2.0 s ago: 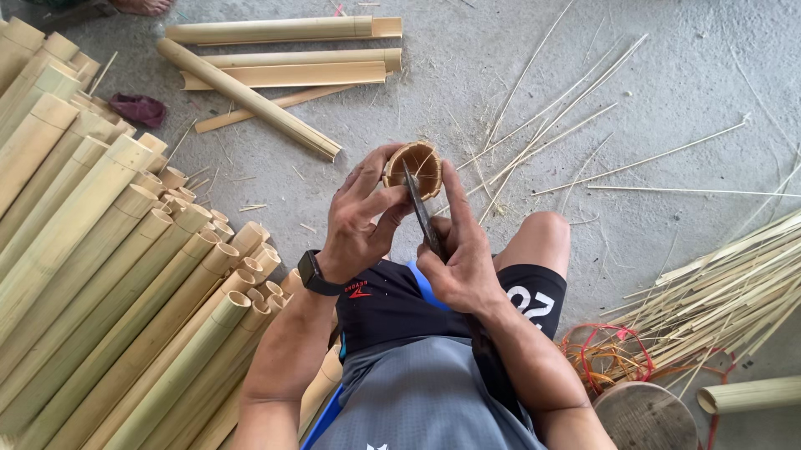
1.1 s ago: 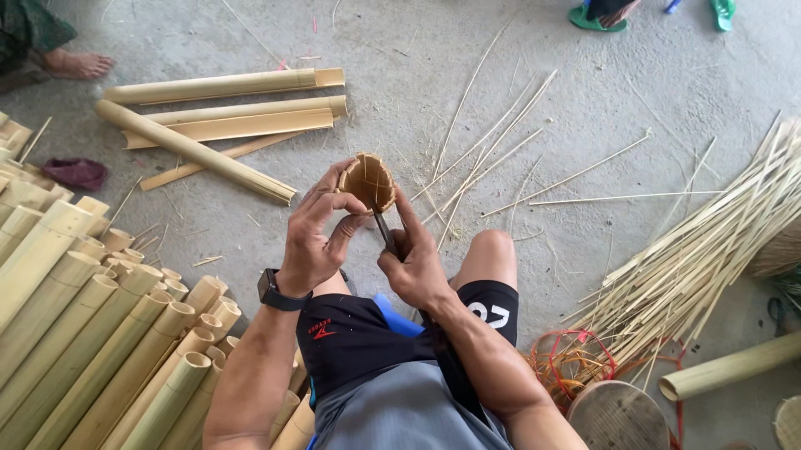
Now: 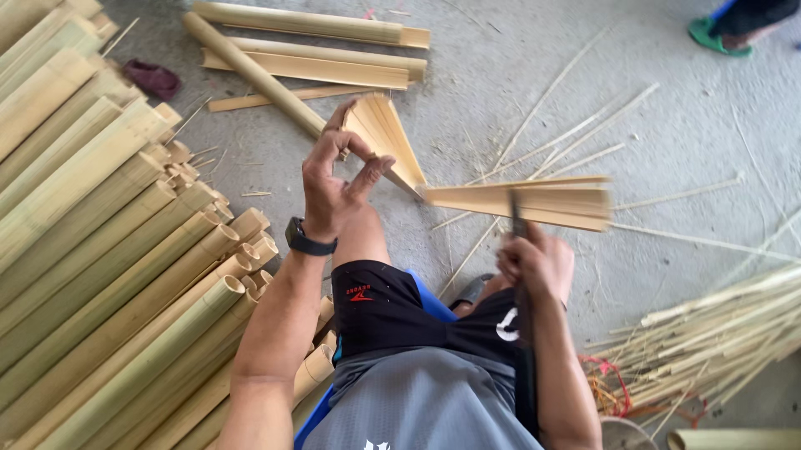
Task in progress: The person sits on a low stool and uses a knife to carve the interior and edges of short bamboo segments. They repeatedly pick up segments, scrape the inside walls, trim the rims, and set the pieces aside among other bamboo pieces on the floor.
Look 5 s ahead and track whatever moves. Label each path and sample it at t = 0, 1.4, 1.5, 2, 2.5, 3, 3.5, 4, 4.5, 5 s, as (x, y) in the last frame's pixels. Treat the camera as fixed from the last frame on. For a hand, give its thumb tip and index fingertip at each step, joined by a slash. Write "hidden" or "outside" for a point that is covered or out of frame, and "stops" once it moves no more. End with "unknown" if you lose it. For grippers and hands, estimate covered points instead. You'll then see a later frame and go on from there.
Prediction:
long dark knife: (518, 238) (476, 239) (465, 234) (452, 229) (451, 224) (454, 229) (451, 230) (457, 229) (467, 224) (471, 232)
split bamboo segment: (382, 140) (427, 164) (433, 166) (435, 163) (432, 163) (433, 173) (433, 170) (439, 168) (445, 159) (442, 170)
split bamboo half: (532, 201) (327, 68) (327, 68) hidden hidden hidden hidden hidden hidden hidden
left hand: (387, 163)/(365, 152) (431, 203)/(431, 189) (434, 204)/(435, 191) (436, 201)/(441, 183) (440, 200)/(435, 187) (442, 206)/(439, 192) (444, 205)/(442, 190) (444, 200)/(445, 191) (451, 200)/(451, 189) (452, 200)/(449, 187)
right hand: (509, 243)/(509, 217) (462, 256)/(476, 188) (453, 251)/(469, 182) (449, 250)/(459, 180) (444, 246)/(453, 169) (456, 252)/(471, 179) (452, 256)/(470, 179) (452, 252)/(471, 177) (457, 247)/(476, 170) (464, 253)/(488, 179)

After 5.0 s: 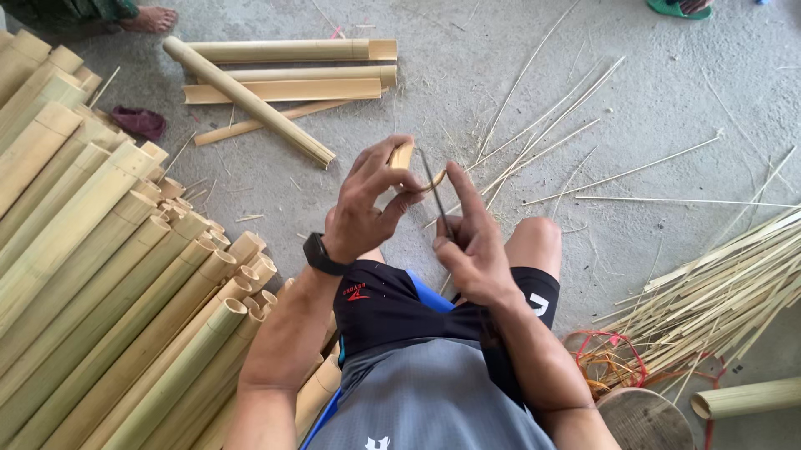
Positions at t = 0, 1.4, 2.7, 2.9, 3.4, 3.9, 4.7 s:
long dark knife: (446, 225) (428, 214) (433, 217) (440, 232) (428, 213) (444, 220) (434, 210)
split bamboo segment: (407, 167) (413, 144) (428, 139) (432, 149) (418, 137) (410, 147) (406, 119)
right hand: (441, 247)/(455, 171) (427, 221)/(440, 167) (435, 241)/(457, 160) (430, 248)/(451, 155) (428, 233)/(440, 175) (445, 248)/(460, 168) (433, 233)/(449, 168)

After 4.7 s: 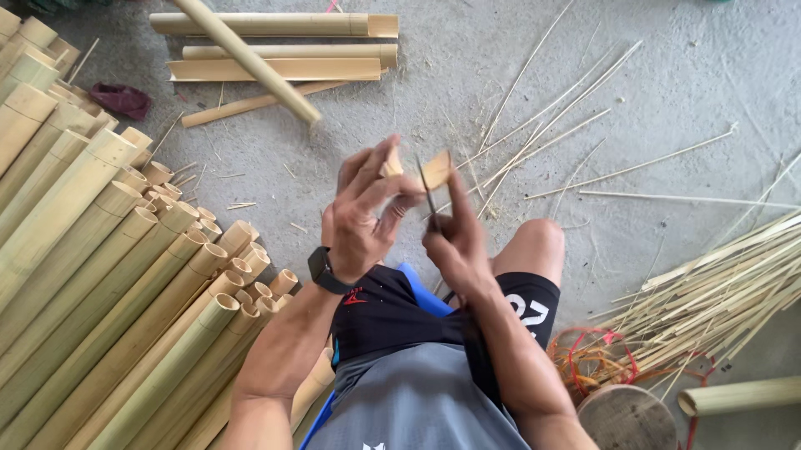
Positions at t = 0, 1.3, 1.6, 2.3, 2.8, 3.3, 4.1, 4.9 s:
long dark knife: (434, 220) (480, 267) (479, 272) (479, 270) (478, 252) (525, 264) (486, 252) (466, 226)
split bamboo segment: (408, 171) (211, 139) (278, 156) stops
pale green bamboo tube: (164, 378) (164, 378) (103, 429) (161, 236) (343, 148) (433, 166) (417, 164) (438, 180)
left hand: (421, 208)/(415, 196) (351, 168)/(323, 130) (241, 279)/(223, 255) (197, 211)/(163, 153) (381, 106)/(313, 52) (445, 182)/(429, 103) (422, 161)/(414, 143) (443, 195)/(442, 175)
right hand: (433, 245)/(450, 175) (470, 277)/(472, 251) (469, 280)/(468, 257) (468, 271)/(466, 250) (468, 261)/(465, 235) (513, 276)/(514, 197) (470, 264)/(474, 196) (456, 248)/(483, 152)

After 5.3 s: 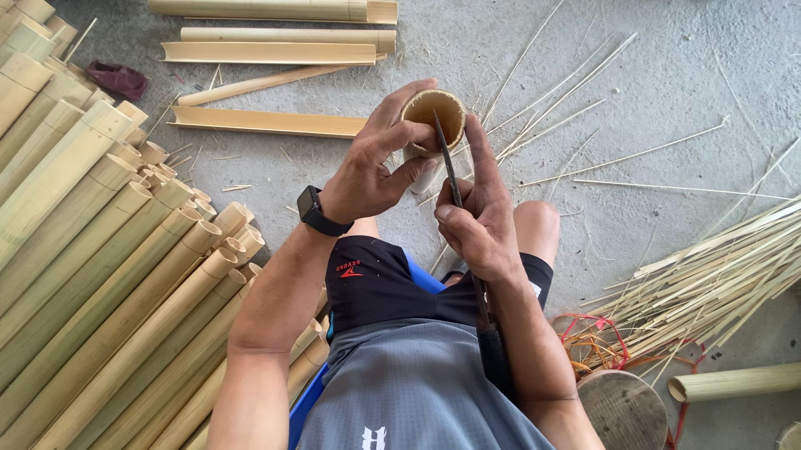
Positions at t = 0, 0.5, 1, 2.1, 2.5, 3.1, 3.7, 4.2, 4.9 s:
long dark knife: (456, 194) (441, 202) (448, 193) (457, 274) (444, 256) (491, 251) (490, 184) (456, 225) (444, 224)
pale green bamboo tube: (431, 135) (428, 136) (426, 95) (389, 56) (372, 72) (330, 119) (411, 1) (493, 154) (477, 181)
left hand: (431, 162)/(434, 144) (437, 152)/(428, 141) (449, 145)/(419, 128) (418, 112)/(390, 104) (393, 105)/(368, 91) (305, 93)/(273, 73) (400, 99)/(393, 81) (444, 193)/(440, 171) (438, 201)/(431, 187)
right hand: (447, 214)/(475, 124) (440, 205)/(460, 130) (439, 197)/(459, 128) (413, 177)/(419, 161) (413, 188)/(423, 168) (473, 195)/(479, 185) (475, 186)/(472, 130) (453, 241)/(492, 155) (437, 235)/(455, 162)

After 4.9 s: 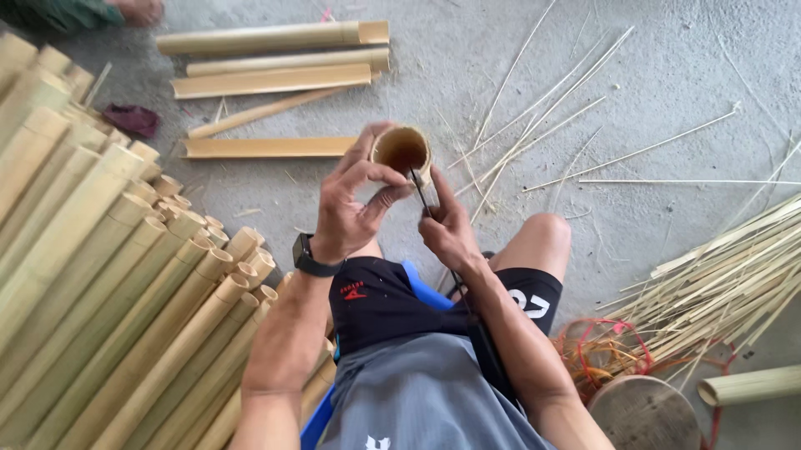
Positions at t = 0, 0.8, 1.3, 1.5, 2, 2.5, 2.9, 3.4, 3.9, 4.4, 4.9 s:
long dark knife: (428, 215) (435, 220) (433, 223) (435, 223) (429, 212) (434, 222) (443, 248) (442, 225) (430, 223) (436, 224) (432, 202)
pale green bamboo tube: (403, 157) (417, 157) (416, 156) (415, 161) (398, 152) (417, 157) (415, 180) (404, 156) (415, 162) (415, 164) (419, 147)
left hand: (416, 191)/(406, 177) (420, 192)/(417, 173) (422, 191)/(415, 173) (421, 196)/(412, 183) (409, 191)/(401, 177) (420, 193)/(414, 177) (419, 208)/(408, 197) (410, 189)/(403, 177) (417, 197)/(413, 178) (417, 204)/(410, 194) (421, 190)/(415, 183)
right hand: (422, 227)/(436, 151) (437, 237)/(463, 150) (435, 239)/(459, 154) (431, 241)/(460, 146) (427, 233)/(442, 162) (436, 241)/(464, 154) (431, 250)/(452, 151) (437, 239)/(450, 157) (434, 240)/(462, 153) (431, 247)/(456, 151) (428, 220)/(442, 149)

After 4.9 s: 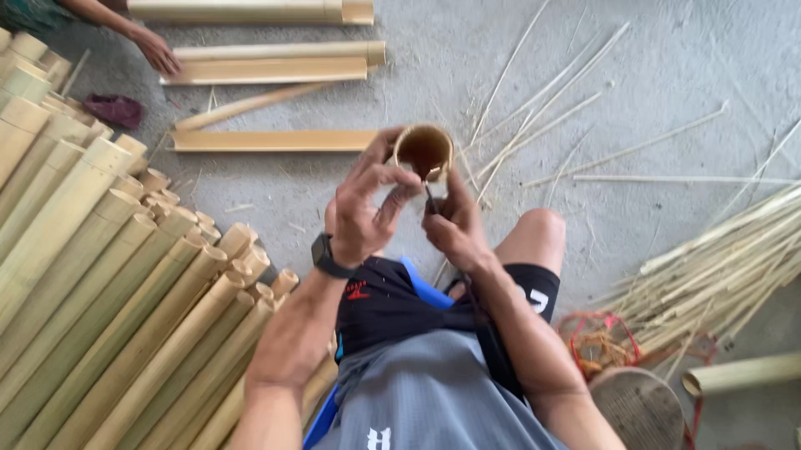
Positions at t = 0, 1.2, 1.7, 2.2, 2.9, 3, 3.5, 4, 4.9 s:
long dark knife: (433, 207) (425, 227) (416, 219) (420, 227) (415, 219) (417, 226) (419, 227) (416, 228) (424, 225)
pale green bamboo tube: (422, 154) (408, 164) (395, 165) (401, 167) (390, 167) (395, 178) (397, 170) (395, 171) (384, 162)
left hand: (423, 197)/(418, 190) (412, 197)/(406, 185) (397, 205)/(389, 193) (407, 202)/(401, 187) (403, 199)/(396, 191) (401, 198)/(396, 190) (406, 203)/(396, 189) (405, 202)/(395, 192) (396, 196)/(386, 186)
right hand: (429, 226)/(442, 155) (428, 245)/(450, 157) (414, 228)/(424, 171) (427, 245)/(448, 159) (413, 233)/(421, 171) (412, 225)/(416, 176) (424, 246)/(439, 161) (419, 245)/(435, 161) (425, 250)/(432, 170)

